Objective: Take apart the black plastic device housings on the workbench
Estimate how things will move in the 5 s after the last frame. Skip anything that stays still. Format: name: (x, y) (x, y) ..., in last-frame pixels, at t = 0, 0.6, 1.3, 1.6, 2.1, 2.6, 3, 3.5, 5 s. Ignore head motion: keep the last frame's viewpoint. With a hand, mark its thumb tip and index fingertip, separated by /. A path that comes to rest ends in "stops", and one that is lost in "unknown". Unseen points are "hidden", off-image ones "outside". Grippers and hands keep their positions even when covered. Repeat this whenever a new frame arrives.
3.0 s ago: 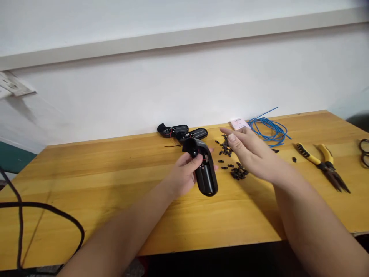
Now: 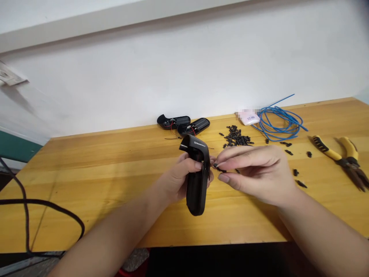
black plastic device housing: (197, 175) (199, 174) (198, 164) (200, 167) (201, 167) (201, 169) (197, 174) (203, 164) (198, 167)
small black plastic switch piece: (219, 168) (216, 165) (219, 160) (214, 164) (214, 167) (211, 164) (208, 174) hidden hidden
left hand: (205, 166)/(208, 159) (208, 168)/(210, 160) (204, 164)/(199, 147) (209, 167)/(205, 151) (214, 169)/(213, 162) (210, 165)/(206, 154) (205, 174)/(213, 162) (221, 189)/(215, 144) (220, 189)/(220, 152)
right hand: (218, 178)/(221, 170) (215, 172)/(213, 163) (215, 162)/(219, 180) (215, 167)/(225, 185) (216, 171)/(229, 185) (209, 165)/(212, 165) (207, 175)/(199, 140) (211, 175)/(209, 136) (213, 175)/(212, 176)

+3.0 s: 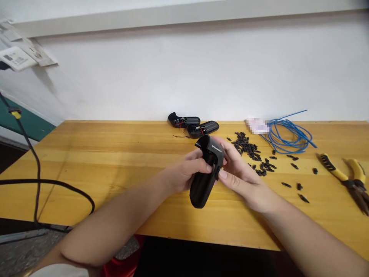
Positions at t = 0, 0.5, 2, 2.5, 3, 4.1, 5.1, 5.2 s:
black plastic device housing: (206, 171) (213, 162) (207, 165) (213, 175) (225, 179) (241, 168) (241, 163) (240, 163)
left hand: (214, 172)/(222, 163) (229, 188)/(225, 146) (227, 188)/(229, 154) (229, 211)/(221, 180) (217, 205)/(228, 185) (227, 184)/(246, 155) (228, 187)/(240, 156) (227, 185)/(239, 155)
right hand: (216, 173)/(212, 139) (220, 173)/(223, 137) (221, 174)/(222, 175) (219, 195)/(219, 143) (221, 202)/(228, 176) (233, 188)/(258, 178) (229, 187)/(259, 165) (229, 186)/(259, 159)

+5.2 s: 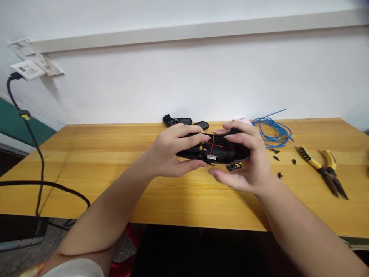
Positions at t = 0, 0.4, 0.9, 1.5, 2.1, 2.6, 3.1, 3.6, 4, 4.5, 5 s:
black plastic device housing: (214, 148) (214, 147) (215, 147) (212, 143) (221, 145) (218, 137) hidden hidden hidden hidden hidden
black plastic device housing: (199, 125) (199, 125) (199, 125) (199, 125) (199, 125) (199, 125) (195, 128) (211, 126) (230, 131) (195, 137) (192, 143)
left hand: (206, 168)/(212, 141) (207, 166)/(211, 139) (210, 164)/(212, 138) (208, 163)/(208, 136) (205, 164)/(215, 133) (201, 154)/(206, 123) (187, 137)/(190, 130) (188, 136)/(195, 135) (188, 136)/(193, 123) (197, 154)/(211, 129) (202, 150)/(205, 139)
right hand: (209, 169)/(224, 141) (210, 165)/(224, 139) (212, 159)/(227, 147) (206, 163)/(222, 135) (211, 162)/(235, 130) (218, 155)/(237, 118) unknown

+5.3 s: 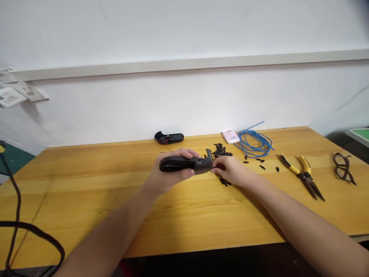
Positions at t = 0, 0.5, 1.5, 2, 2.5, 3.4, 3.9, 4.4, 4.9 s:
black plastic device housing: (187, 164) (186, 161) (199, 173) (195, 165) (190, 157) (196, 161) (199, 158) (201, 161) (210, 169)
small black plastic switch piece: hidden hidden hidden (217, 161) (204, 164) (201, 168) (200, 170) hidden hidden
left hand: (195, 173)/(191, 161) (189, 170)/(182, 164) (203, 180)/(203, 170) (199, 173)/(202, 164) (193, 163)/(192, 158) (198, 168)/(202, 167) (196, 172)/(201, 172) (198, 173)/(203, 174) (202, 180)/(206, 169)
right hand: (213, 170)/(213, 172) (241, 147)/(232, 153) (224, 157)/(219, 158) (218, 160)/(214, 161) (205, 167)/(199, 164) (205, 170)/(203, 170) (203, 170)/(203, 172) (204, 172)/(216, 139) (207, 187)/(217, 153)

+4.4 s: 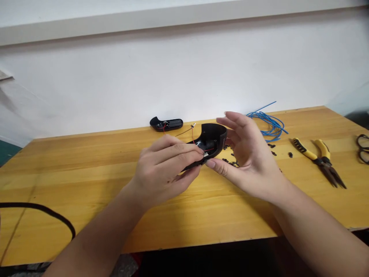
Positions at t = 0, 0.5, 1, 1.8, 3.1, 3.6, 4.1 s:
black plastic device housing: (204, 146) (215, 155) (215, 165) (216, 166) (201, 145) hidden hidden
left hand: (200, 161)/(206, 163) (205, 170)/(211, 156) (204, 181)/(215, 158) (204, 190)/(206, 159) (183, 141)/(189, 125) (167, 136)/(164, 124) (166, 134)/(160, 124)
right hand: (208, 160)/(223, 116) (211, 178)/(225, 135) (211, 185)/(231, 151) (208, 185)/(226, 153) (194, 154)/(205, 130) unknown

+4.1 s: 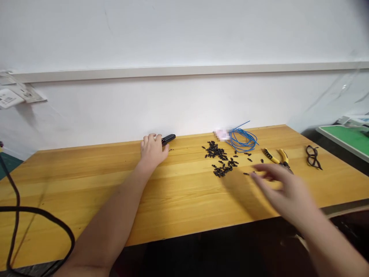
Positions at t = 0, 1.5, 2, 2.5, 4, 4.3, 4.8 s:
black plastic device housing: (165, 139) (173, 138) (185, 152) (200, 170) (192, 162) stops
left hand: (167, 145)/(162, 137) (170, 149)/(179, 145) unknown
right hand: (242, 169)/(245, 166) (202, 138)/(197, 143) (208, 150)/(200, 152) (213, 141)/(210, 148) (215, 148)/(211, 152) (214, 149)/(210, 153) (216, 146)/(211, 150)

